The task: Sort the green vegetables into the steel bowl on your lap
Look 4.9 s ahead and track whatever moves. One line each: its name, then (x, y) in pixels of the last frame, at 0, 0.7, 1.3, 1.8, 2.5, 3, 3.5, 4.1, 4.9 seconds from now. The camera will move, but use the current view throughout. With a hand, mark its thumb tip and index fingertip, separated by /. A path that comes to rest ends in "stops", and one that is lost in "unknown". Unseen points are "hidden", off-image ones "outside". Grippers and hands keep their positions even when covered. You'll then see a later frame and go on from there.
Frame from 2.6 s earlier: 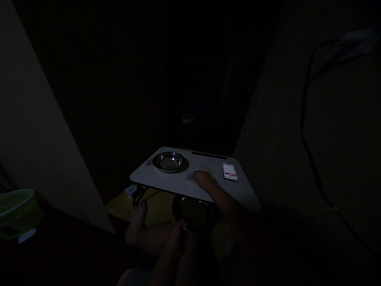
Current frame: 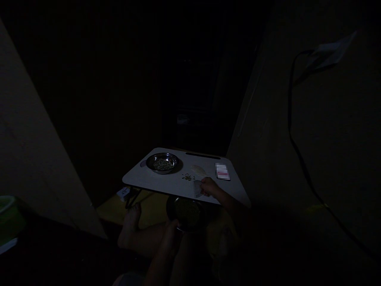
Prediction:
clear plastic scoop: (198, 188) (203, 182) (202, 182) (200, 179) (198, 173) stops
left hand: (139, 210)/(140, 209) (140, 210)/(140, 208) (142, 212)/(141, 209) (143, 204)/(148, 203) (158, 216)/(158, 208) unknown
right hand: (200, 188)/(199, 186) (206, 179)/(202, 174) (206, 181)/(204, 180) (206, 178)/(204, 177) (207, 176)/(205, 176) (207, 176)/(204, 175) (206, 176)/(203, 175) stops

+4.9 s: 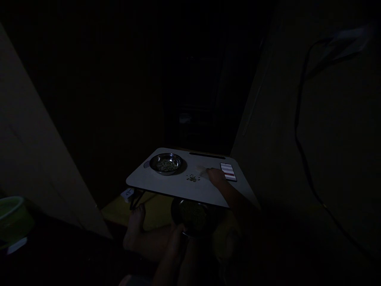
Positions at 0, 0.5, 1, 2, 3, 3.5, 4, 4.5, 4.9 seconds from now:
left hand: (184, 224)/(182, 216) (145, 212)/(145, 209) (144, 211)/(145, 208) (144, 212)/(146, 209) (180, 223)/(179, 216) (146, 208)/(145, 208) (145, 211)/(146, 210) stops

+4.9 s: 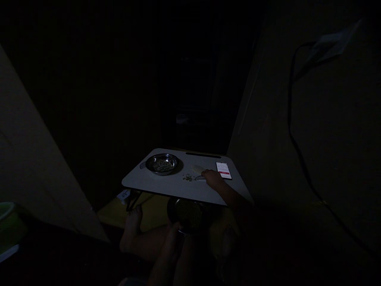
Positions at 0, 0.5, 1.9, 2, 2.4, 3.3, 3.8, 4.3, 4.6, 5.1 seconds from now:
clear plastic scoop: (200, 178) (202, 180) (189, 192) (189, 195) (197, 185) stops
left hand: (140, 211)/(141, 211) (141, 212)/(142, 211) (141, 212)/(143, 210) (141, 213)/(143, 211) (142, 212)/(142, 211) (178, 218)/(178, 210) (184, 226)/(183, 213) (184, 226)/(181, 213) (184, 226)/(183, 218) (184, 226)/(184, 220)
right hand: (207, 177)/(203, 177) (210, 180)/(205, 179) (195, 191)/(188, 186) (193, 194)/(187, 189) (202, 185)/(196, 180) (200, 183)/(195, 179) (198, 181)/(195, 179) unknown

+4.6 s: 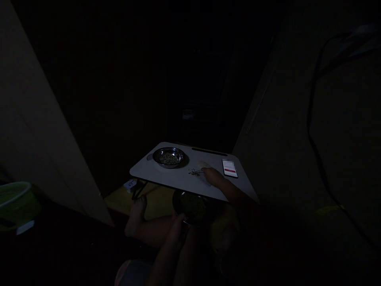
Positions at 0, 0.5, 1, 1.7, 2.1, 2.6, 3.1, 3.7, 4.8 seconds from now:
clear plastic scoop: (204, 177) (204, 178) (202, 175) (200, 174) (199, 174) stops

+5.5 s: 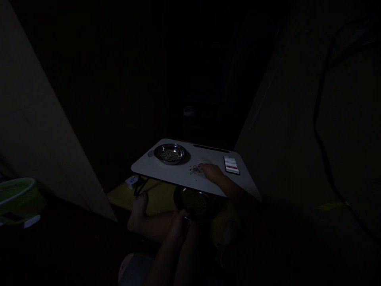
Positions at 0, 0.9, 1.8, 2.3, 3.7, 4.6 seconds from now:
clear plastic scoop: (198, 170) (197, 170) (198, 171) (196, 172) (194, 172) (191, 183)
right hand: (204, 171)/(199, 167) (202, 170)/(196, 167) (203, 172)/(198, 168) (203, 172)/(195, 168) (199, 172)/(194, 169) (195, 182)/(190, 179)

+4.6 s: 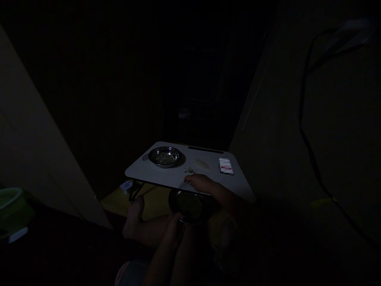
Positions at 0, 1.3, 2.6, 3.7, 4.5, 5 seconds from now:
clear plastic scoop: (186, 185) (202, 176) (204, 176) (204, 174) stops
right hand: (191, 184)/(185, 182) (208, 176)/(202, 172) stops

